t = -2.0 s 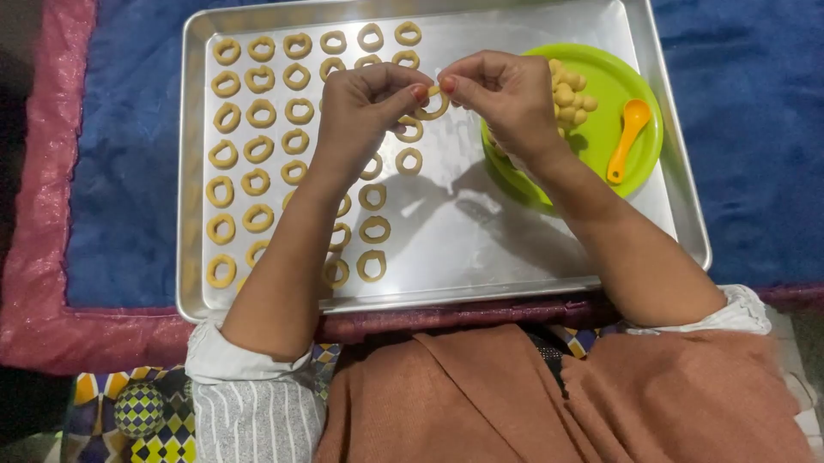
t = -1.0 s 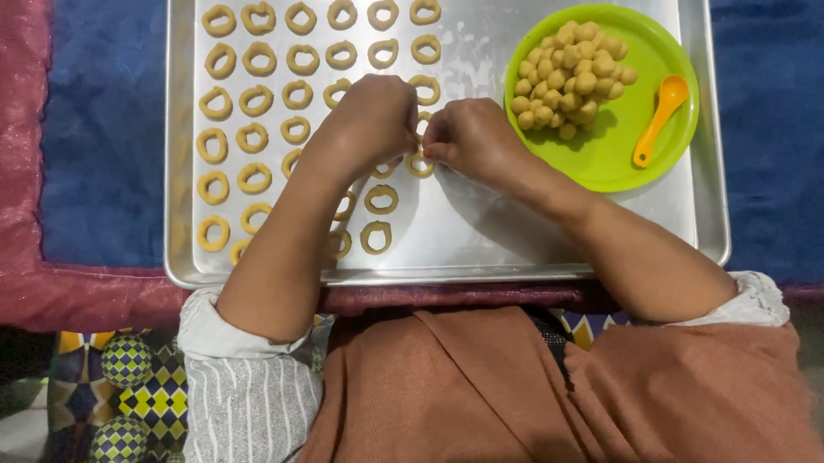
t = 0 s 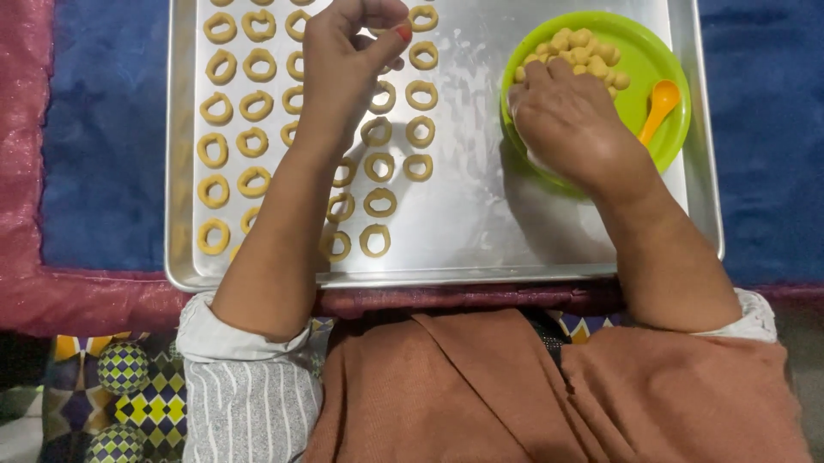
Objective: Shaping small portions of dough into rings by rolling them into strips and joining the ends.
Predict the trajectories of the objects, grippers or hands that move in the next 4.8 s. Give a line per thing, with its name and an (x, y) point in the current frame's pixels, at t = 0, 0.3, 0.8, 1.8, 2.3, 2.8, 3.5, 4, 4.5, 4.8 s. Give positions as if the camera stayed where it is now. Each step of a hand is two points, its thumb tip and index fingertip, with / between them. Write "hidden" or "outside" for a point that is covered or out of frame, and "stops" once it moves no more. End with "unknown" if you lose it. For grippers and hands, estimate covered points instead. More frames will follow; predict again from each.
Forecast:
yellow dough piece: hidden hidden (455, 136) (412, 70) hidden hidden hidden hidden hidden (400, 90)
left hand: (407, 35)/(405, 14) (403, 21)/(399, 7) (428, 27)/(476, 27) (410, 42)/(425, 9) (294, 17)/outside (299, 18)/outside (294, 17)/outside (305, 18)/outside (308, 20)/outside (308, 14)/outside
right hand: (533, 117)/(528, 110) (537, 107)/(532, 104) (525, 90)/(523, 80) (511, 87)/(525, 85) (379, 213)/(369, 99) (382, 204)/(387, 86) (378, 211)/(362, 113) (381, 218)/(365, 119) (377, 182)/(382, 67) (375, 168)/(390, 43)

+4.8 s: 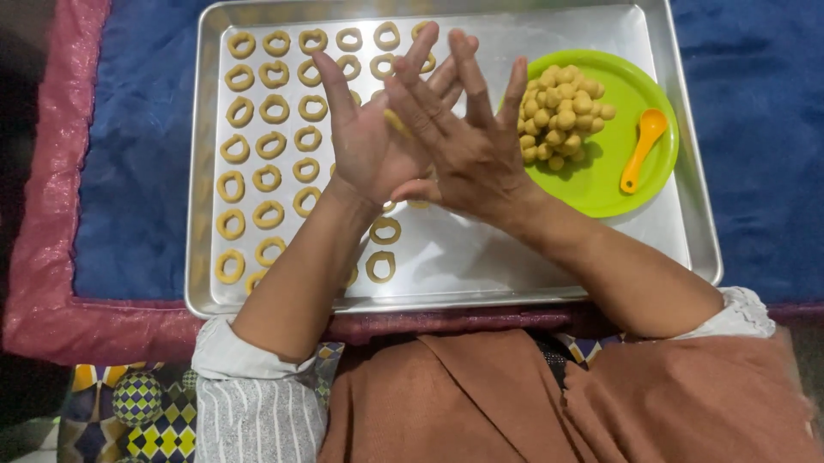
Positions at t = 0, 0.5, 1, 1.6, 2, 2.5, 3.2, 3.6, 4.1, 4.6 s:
yellow dough piece: (397, 122) (386, 124) (375, 125) hidden hidden hidden hidden hidden (409, 138) hidden
left hand: (314, 60)/(439, 25) (313, 61)/(433, 25) (305, 63)/(424, 22) (309, 62)/(432, 23) (303, 59)/(422, 18) (305, 63)/(429, 23) (309, 62)/(432, 22) (312, 62)/(438, 24) (314, 59)/(441, 24) (311, 64)/(433, 27)
right hand: (376, 193)/(387, 82) (382, 217)/(368, 118) (386, 217)/(373, 120) (401, 249)/(368, 156) (385, 226)/(365, 130) (388, 240)/(365, 144) (385, 244)/(365, 146) (392, 238)/(373, 133) (387, 193)/(396, 82) (385, 225)/(377, 115)

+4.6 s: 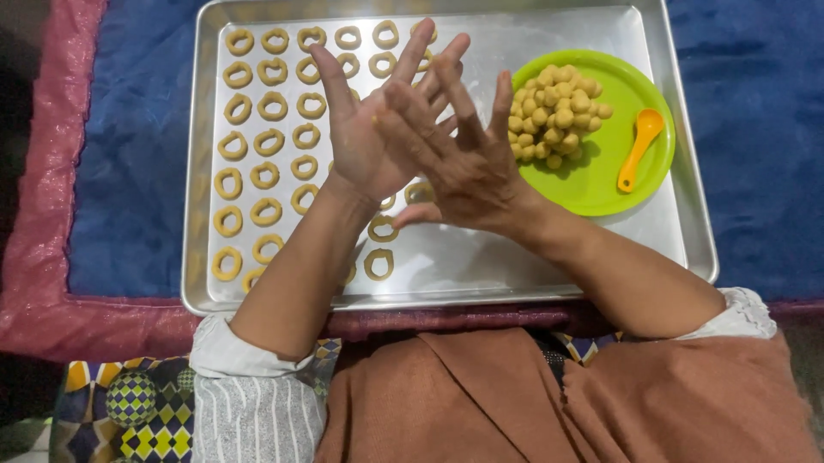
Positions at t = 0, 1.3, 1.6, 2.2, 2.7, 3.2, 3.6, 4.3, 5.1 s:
yellow dough piece: hidden hidden (395, 127) (404, 129) (412, 131) (435, 125) (422, 84) (446, 100) (443, 121)
left hand: (310, 61)/(433, 25) (317, 63)/(438, 25) (318, 61)/(437, 27) (309, 61)/(432, 25) (325, 58)/(453, 22) (419, 69)/(446, 104) (414, 72)/(423, 59) (422, 85)/(424, 71) (438, 114)/(444, 104)
right hand: (384, 224)/(376, 114) (385, 221)/(379, 111) (384, 215)/(379, 106) (376, 229)/(367, 127) (413, 169)/(415, 64) (446, 96)/(453, 93) (427, 132)/(426, 99) (476, 82)/(473, 63) (450, 108)/(456, 103)

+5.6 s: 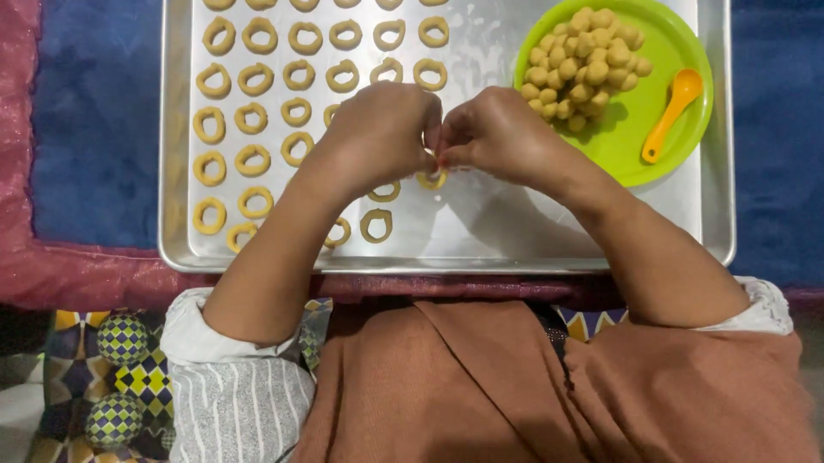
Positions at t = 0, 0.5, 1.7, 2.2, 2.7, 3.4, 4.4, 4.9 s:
yellow dough piece: (431, 174) (425, 194) (424, 204) stops
left hand: (424, 171)/(420, 147) (411, 176)/(411, 171) (433, 118)/(423, 99) (446, 7)/outside outside outside outside (304, 16)/outside
right hand: (449, 165)/(440, 156) (434, 182)/(442, 181) (586, 32)/(583, 18) (591, 29)/(591, 20) (401, 171)/(407, 72) (397, 210)/(392, 94) (398, 218)/(377, 107) (398, 198)/(392, 86)

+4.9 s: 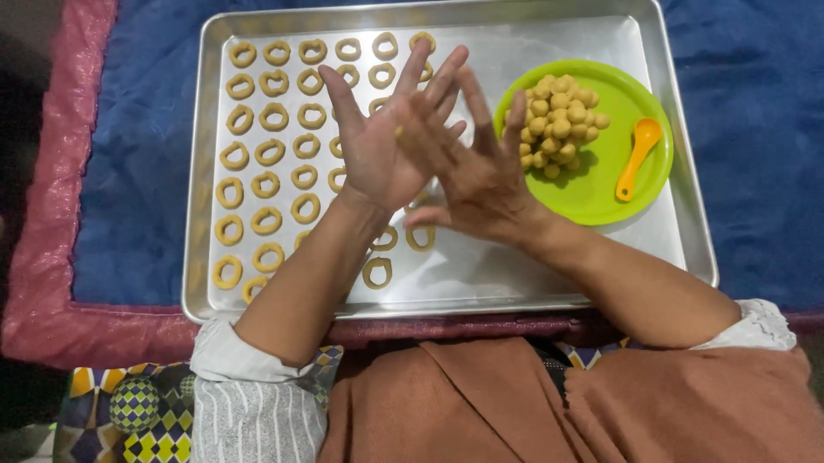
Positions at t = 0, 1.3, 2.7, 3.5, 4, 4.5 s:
yellow dough piece: (399, 132) (411, 144) hidden (416, 134) (418, 153) (419, 171)
left hand: (318, 83)/(427, 42) (324, 89)/(427, 60) (329, 89)/(430, 64) (331, 82)/(439, 56) (332, 91)/(437, 66) (336, 99)/(440, 71)
right hand: (397, 228)/(390, 134) (398, 217)/(398, 124) (395, 251)/(384, 160) (407, 211)/(411, 110) (394, 236)/(388, 144) (400, 238)/(401, 143)

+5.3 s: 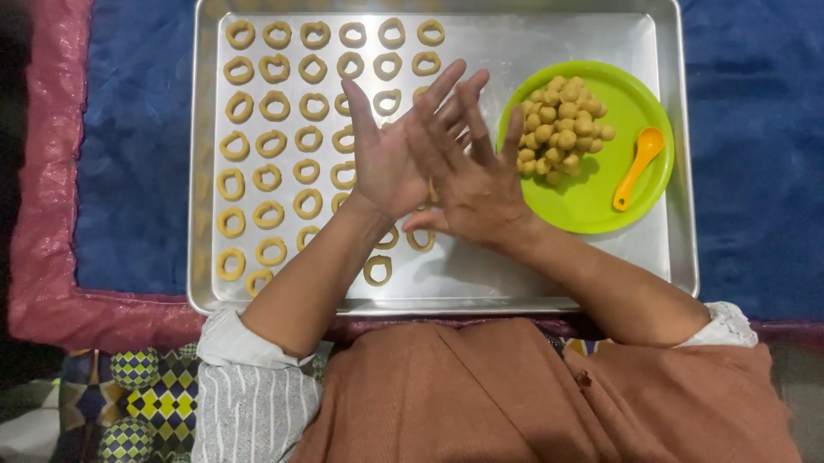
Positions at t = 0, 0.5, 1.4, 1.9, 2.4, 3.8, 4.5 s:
yellow dough piece: (433, 192) (436, 161) (410, 101) (444, 106) (427, 114) hidden hidden
left hand: (345, 85)/(463, 68) (403, 91)/(465, 78) (384, 70)/(413, 68) (432, 93)/(467, 87) (400, 86)/(457, 82) (331, 85)/(438, 45) (334, 87)/(435, 48)
right hand: (396, 226)/(411, 120) (441, 140)/(445, 136) (423, 182)/(425, 160) (446, 137)/(458, 108) (437, 139)/(446, 127) (403, 235)/(412, 124) (395, 246)/(390, 152)

